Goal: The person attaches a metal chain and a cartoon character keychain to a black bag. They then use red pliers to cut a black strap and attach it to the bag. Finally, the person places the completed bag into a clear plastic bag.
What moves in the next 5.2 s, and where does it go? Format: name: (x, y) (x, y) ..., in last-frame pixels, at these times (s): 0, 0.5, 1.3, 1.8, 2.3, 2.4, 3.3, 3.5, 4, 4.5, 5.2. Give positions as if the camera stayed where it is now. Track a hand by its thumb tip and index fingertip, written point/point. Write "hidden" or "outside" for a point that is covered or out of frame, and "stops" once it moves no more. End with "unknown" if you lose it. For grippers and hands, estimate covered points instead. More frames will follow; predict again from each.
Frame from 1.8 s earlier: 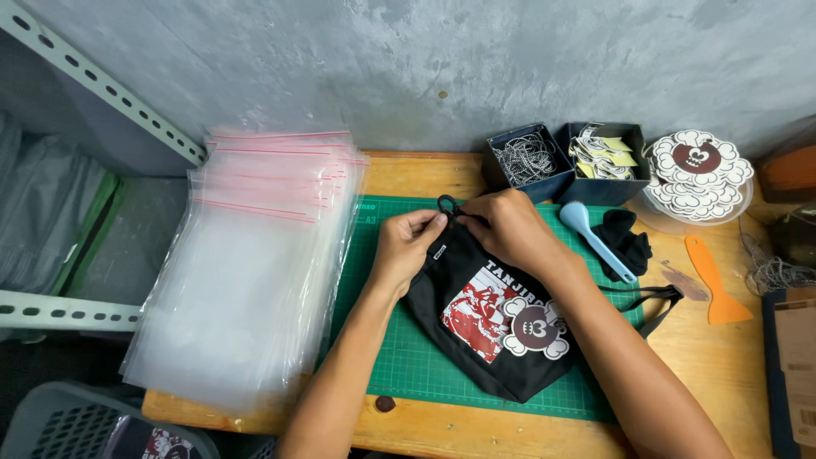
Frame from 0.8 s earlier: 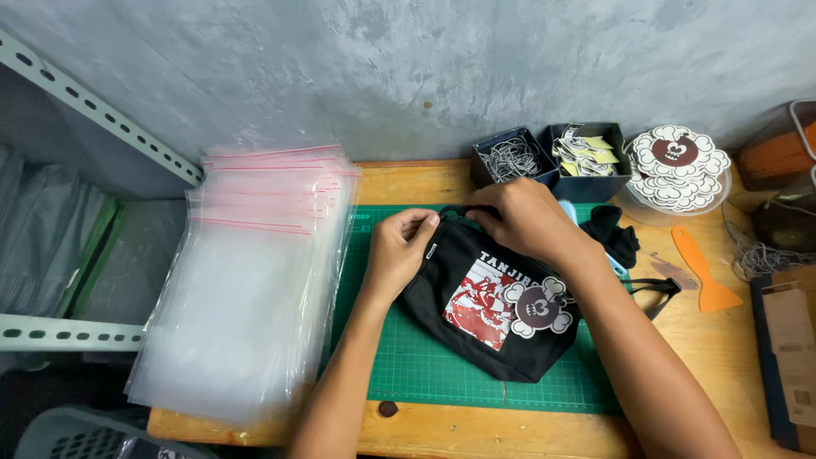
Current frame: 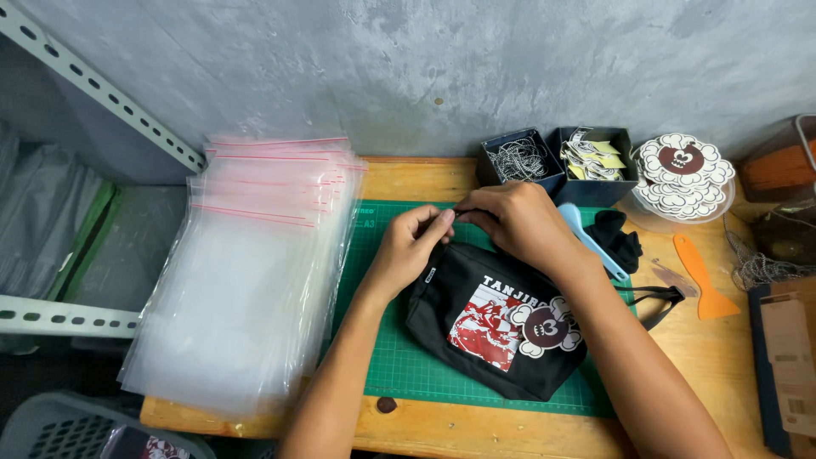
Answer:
black Tanjiro bag with cartoon tag: (493, 320) (468, 312) (443, 318) (439, 322) (439, 322) (439, 322) (439, 322) (439, 322) (439, 322) (436, 305) (442, 302)
black shoulder strap with clips: (634, 292) (508, 210) (499, 188) (491, 194) (497, 209) (502, 205) (510, 199) (511, 199) (506, 220) (514, 221) (532, 187)
left hand: (450, 214)/(454, 233) (430, 208)/(435, 227) (472, 244)/(440, 172) (402, 205)/(404, 219) (382, 201)/(391, 208) (375, 202)/(386, 209) (381, 201)/(387, 209) (385, 202)/(390, 209) (363, 198)/(365, 205) (346, 195)/(347, 203) (359, 211)/(363, 172)
right hand: (460, 216)/(463, 214) (495, 218)/(495, 207) (509, 199)/(494, 183) (534, 215)/(525, 188) (559, 234)/(553, 217) (562, 232)/(583, 238) (585, 214)/(604, 225) (587, 221)/(606, 211) (604, 251)/(611, 250) (655, 241)/(655, 243) (727, 190)/(729, 147)

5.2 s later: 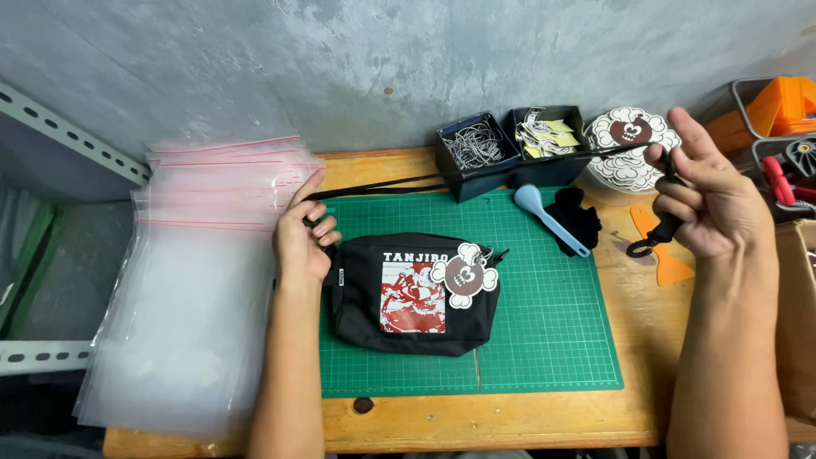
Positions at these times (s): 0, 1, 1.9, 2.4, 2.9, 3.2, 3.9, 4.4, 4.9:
black shoulder strap with clips: (491, 171) (436, 144) (439, 138) (441, 138) (445, 154) (444, 147) (445, 141) (448, 142) (449, 148)
left hand: (319, 210)/(321, 169) (500, 280)/(493, 259) (513, 267)/(507, 267) (495, 247)/(502, 260) (491, 243)/(507, 279) (500, 251)/(502, 255) (489, 259)/(479, 231) (512, 260)/(494, 242) (509, 258)/(486, 258)
right hand: (675, 158)/(674, 116) (553, 183)/(556, 142) (549, 168)/(530, 147) (497, 238)/(490, 234) (501, 229)/(499, 235) (499, 225)/(506, 241) (515, 219)/(518, 218) (507, 242)/(506, 219) (504, 242)/(505, 225)

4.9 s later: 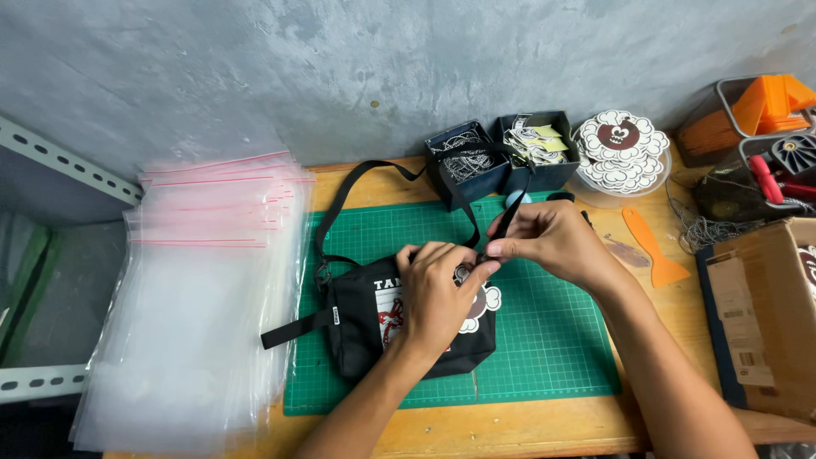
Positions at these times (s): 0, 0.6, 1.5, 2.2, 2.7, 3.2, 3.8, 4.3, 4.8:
black Tanjiro bag with cartoon tag: (411, 317) (411, 318) (410, 314) (416, 317) (415, 323) (414, 320) (421, 269) (413, 289) (419, 290)
black shoulder strap with clips: (433, 158) (435, 161) (433, 160) (431, 156) (422, 160) (429, 176) (422, 189) (421, 216) (425, 211)
left hand: (497, 266)/(475, 267) (491, 274)/(490, 262) (486, 270)/(491, 266) (502, 277)/(501, 261) (351, 252)/(320, 230) (327, 263)/(307, 197) (246, 207)/(247, 219) (258, 193)/(262, 226) (297, 207)/(275, 229)
right hand: (493, 249)/(494, 233) (508, 259)/(503, 249) (503, 258)/(501, 255) (491, 245)/(492, 238) (484, 246)/(488, 235) (545, 182)/(577, 213) (608, 186)/(599, 198) (561, 205)/(559, 237) (577, 202)/(591, 220)

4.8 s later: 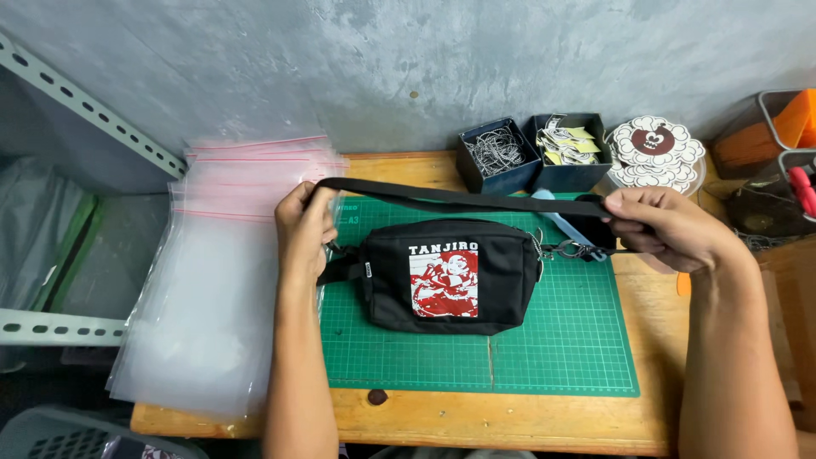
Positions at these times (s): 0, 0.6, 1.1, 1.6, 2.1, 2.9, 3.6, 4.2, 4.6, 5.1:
black Tanjiro bag with cartoon tag: (446, 277) (436, 325) (438, 322) (445, 327) (449, 328) (456, 328) (473, 351) (484, 332) (482, 324) (477, 319)
black shoulder strap with clips: (459, 200) (445, 220) (444, 233) (384, 211) (446, 214) (466, 230) stops
left hand: (337, 188)/(315, 207) (316, 180)/(352, 181) (312, 178)/(376, 186) (368, 185)/(415, 196) (427, 241)/(430, 211) (431, 236)/(438, 212) (451, 287)/(456, 232) (433, 234)/(448, 230) (435, 233)/(447, 229) (428, 235)/(443, 225)
right hand: (610, 203)/(623, 222) (547, 242)/(565, 265) (540, 260)/(543, 276) (388, 232)/(391, 198) (479, 188)/(469, 150) (517, 233)/(489, 223) (507, 229)/(494, 221) (516, 227)/(500, 212) stops

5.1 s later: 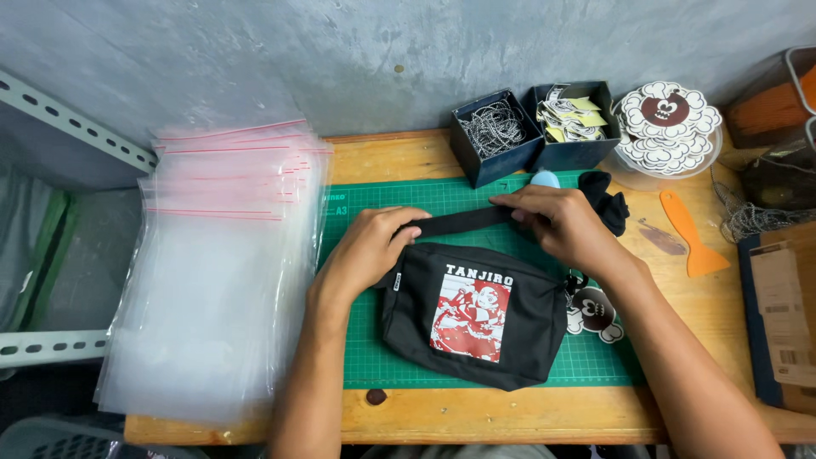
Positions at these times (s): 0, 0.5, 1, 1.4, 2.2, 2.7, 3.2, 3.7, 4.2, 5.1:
black Tanjiro bag with cartoon tag: (473, 314) (477, 313) (478, 316) (477, 317) (470, 295) (471, 299) (470, 301) (461, 314) (462, 308) (459, 306)
black shoulder strap with clips: (463, 221) (461, 221) (462, 224) (459, 224) (471, 228) (480, 227) (478, 228) (517, 255) hidden hidden
left hand: (417, 227)/(432, 215) (420, 228)/(430, 206) (421, 228)/(434, 216) (418, 237)/(427, 216) (457, 252)/(455, 228) (470, 238)/(466, 245) (458, 253)/(457, 242) (459, 245)/(452, 244) (462, 238)/(448, 237) (464, 238)/(442, 235)
right hand: (516, 212)/(493, 199) (513, 219)/(490, 204) (501, 236)/(486, 205) (499, 227)/(494, 215) (498, 229)/(496, 221) (497, 232)/(500, 235) (495, 237)/(499, 236) (496, 272)/(487, 274) (490, 241)/(501, 280) (487, 261)/(473, 260)

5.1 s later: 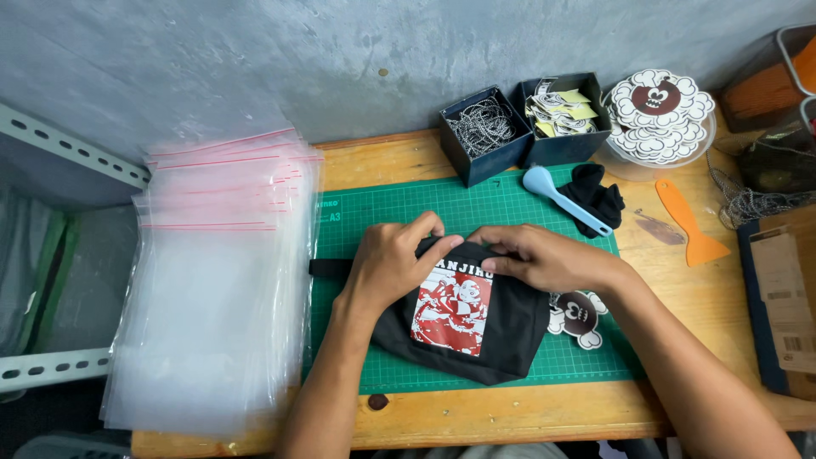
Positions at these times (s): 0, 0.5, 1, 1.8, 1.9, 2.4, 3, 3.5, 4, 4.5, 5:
black Tanjiro bag with cartoon tag: (456, 309) (448, 309) (440, 292) (443, 294) (443, 296) (447, 297) (446, 303) (446, 302) (438, 284) (436, 275) (435, 277)
black shoulder strap with clips: hidden hidden hidden hidden hidden hidden hidden hidden (524, 232) (524, 232) (500, 229)
left hand: (458, 240)/(436, 238) (446, 234)/(421, 251) (433, 222)/(411, 235) (437, 221)/(415, 232) (438, 220)/(414, 231) (434, 246)/(426, 233) (441, 238)/(424, 235) (437, 244)/(420, 232) (406, 232)/(400, 222) (367, 217)/(367, 211) (348, 225)/(351, 224)
right hand: (483, 261)/(469, 262) (474, 256)/(470, 262) (515, 235)/(503, 237) (494, 248)/(463, 225) (494, 250)/(462, 225) (474, 255)/(470, 242) (463, 257)/(451, 231) (465, 265)/(465, 231) (524, 211)/(523, 210) (528, 211)/(521, 200) (498, 232)/(488, 221)

